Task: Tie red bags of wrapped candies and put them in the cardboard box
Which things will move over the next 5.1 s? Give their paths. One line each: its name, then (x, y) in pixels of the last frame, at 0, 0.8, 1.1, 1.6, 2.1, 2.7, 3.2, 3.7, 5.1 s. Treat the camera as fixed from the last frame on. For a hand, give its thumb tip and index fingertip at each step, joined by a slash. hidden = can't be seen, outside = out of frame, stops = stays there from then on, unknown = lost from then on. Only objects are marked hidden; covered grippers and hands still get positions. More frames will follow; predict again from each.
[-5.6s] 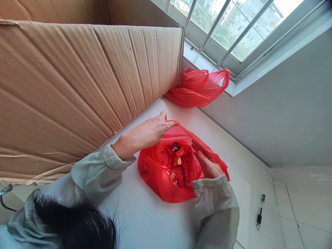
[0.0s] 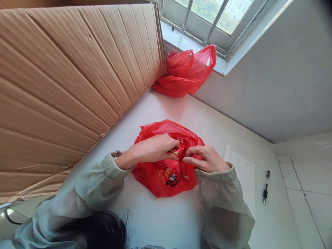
gold and red wrapped candy: (175, 151) (174, 163) stops
left hand: (178, 158)/(168, 155) (177, 151)/(173, 156) (178, 151)/(177, 146) (170, 148)/(170, 152) (172, 150)/(176, 157) (163, 139)/(175, 140) (166, 143)/(171, 146) (162, 144)/(169, 148) (163, 135)/(166, 127)
right hand: (185, 158)/(188, 162) (189, 153)/(186, 149) (188, 154)/(188, 150) (189, 155)/(188, 150) (184, 143)/(183, 140) (184, 147)/(183, 143) (184, 147)/(179, 142) (199, 142)/(200, 139) (180, 145)/(176, 139)

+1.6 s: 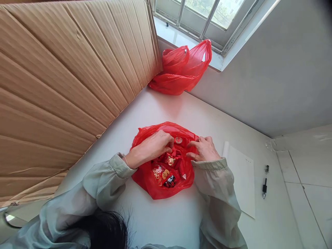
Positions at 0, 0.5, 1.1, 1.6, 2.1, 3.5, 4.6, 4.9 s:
left hand: (168, 147)/(168, 151) (170, 149)/(174, 155) (160, 138)/(173, 139) (164, 141)/(169, 144) (160, 143)/(167, 147) (160, 134)/(163, 125) (153, 139)/(154, 141) (151, 136)/(155, 142)
right hand: (188, 153)/(187, 148) (182, 141)/(182, 139) (183, 145)/(181, 142) (183, 145)/(178, 140) (197, 139)/(198, 137) (178, 143)/(174, 137) (192, 155)/(191, 143) (201, 148)/(196, 140)

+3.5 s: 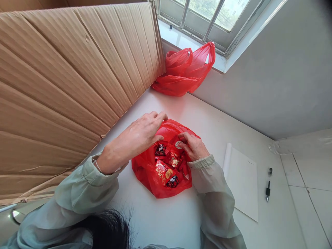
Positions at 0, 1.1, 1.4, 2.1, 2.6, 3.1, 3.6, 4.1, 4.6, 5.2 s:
gold and red wrapped candy: (175, 161) (175, 161) (175, 161) (175, 161) (175, 161) (175, 161) (179, 155) (185, 154) (185, 157) (185, 157)
left hand: (163, 135)/(166, 126) (156, 140)/(157, 141) (155, 137)/(158, 143) (163, 131)/(166, 118) (149, 139)/(146, 127) (148, 144)/(146, 132) (144, 144)/(145, 130) (146, 143)/(145, 132) (147, 143)/(145, 133) (149, 143)/(146, 131)
right hand: (180, 144)/(176, 138) (194, 156)/(193, 144) (203, 149)/(198, 141) (186, 163)/(190, 163) (186, 156)/(188, 156) (190, 153)/(193, 152) (177, 158)/(181, 156) (187, 157)/(186, 153) (185, 166)/(180, 162) (185, 167)/(184, 169)

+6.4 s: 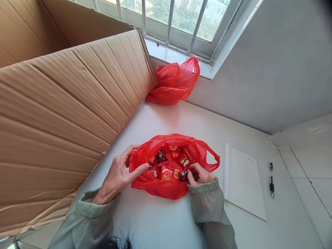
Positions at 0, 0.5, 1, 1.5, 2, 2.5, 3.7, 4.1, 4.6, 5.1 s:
left hand: (149, 164)/(146, 152) (141, 167)/(139, 138) (136, 171)/(147, 171) (131, 179)/(143, 162) (129, 180)/(142, 151) (129, 179)/(144, 151) (125, 180)/(142, 182) (126, 177)/(130, 186) (133, 167)/(141, 159) (142, 166)/(146, 148)
right hand: (189, 169)/(188, 171) (167, 184)/(165, 173) (174, 177)/(173, 166) (157, 194)/(159, 184) (153, 201)/(151, 183) (149, 177)/(145, 176) (156, 167)/(150, 166) (158, 165)/(151, 163) (157, 170)/(149, 167) (169, 175)/(157, 165)

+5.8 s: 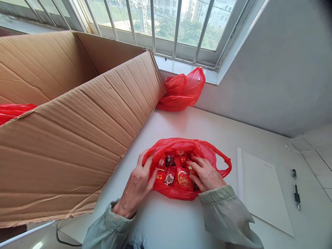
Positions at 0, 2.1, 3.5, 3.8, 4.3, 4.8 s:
left hand: (155, 167)/(157, 150) (160, 171)/(159, 153) (162, 165)/(160, 145) (159, 171)/(162, 148) (159, 178)/(165, 158) (160, 179)/(165, 157)
right hand: (192, 174)/(185, 164) (211, 186)/(207, 187) (196, 169)/(190, 160) (197, 169)/(196, 154) (194, 183)/(189, 173) (207, 177)/(202, 177)

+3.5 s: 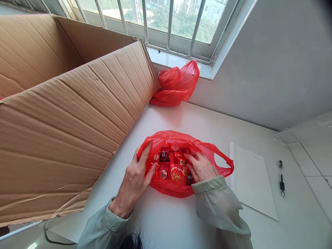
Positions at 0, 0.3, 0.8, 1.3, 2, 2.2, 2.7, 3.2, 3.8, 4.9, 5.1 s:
red plastic bag of candies: (175, 163) (176, 165) (176, 166) (176, 167) (177, 166) (177, 166) (177, 165) (177, 166) (175, 166) (170, 168) (173, 168)
red and dark wrapped candies: hidden hidden hidden hidden hidden hidden hidden hidden (200, 171) (178, 159) (217, 122)
left hand: (155, 161)/(152, 141) (152, 167)/(155, 144) (152, 174)/(159, 154) (153, 175)/(158, 153) (155, 166)/(155, 146) (155, 164)/(155, 146) (156, 164)/(155, 144) (152, 166)/(153, 145) (140, 172)/(151, 147) stops
right hand: (190, 163)/(184, 155) (191, 164)/(189, 149) (187, 178)/(182, 168) (200, 171)/(195, 171) (196, 163)/(192, 154) (190, 156)/(192, 151) (191, 155)/(193, 154) (197, 177)/(195, 175) (195, 172)/(198, 169) (175, 165)/(174, 156) (206, 130)/(206, 123)

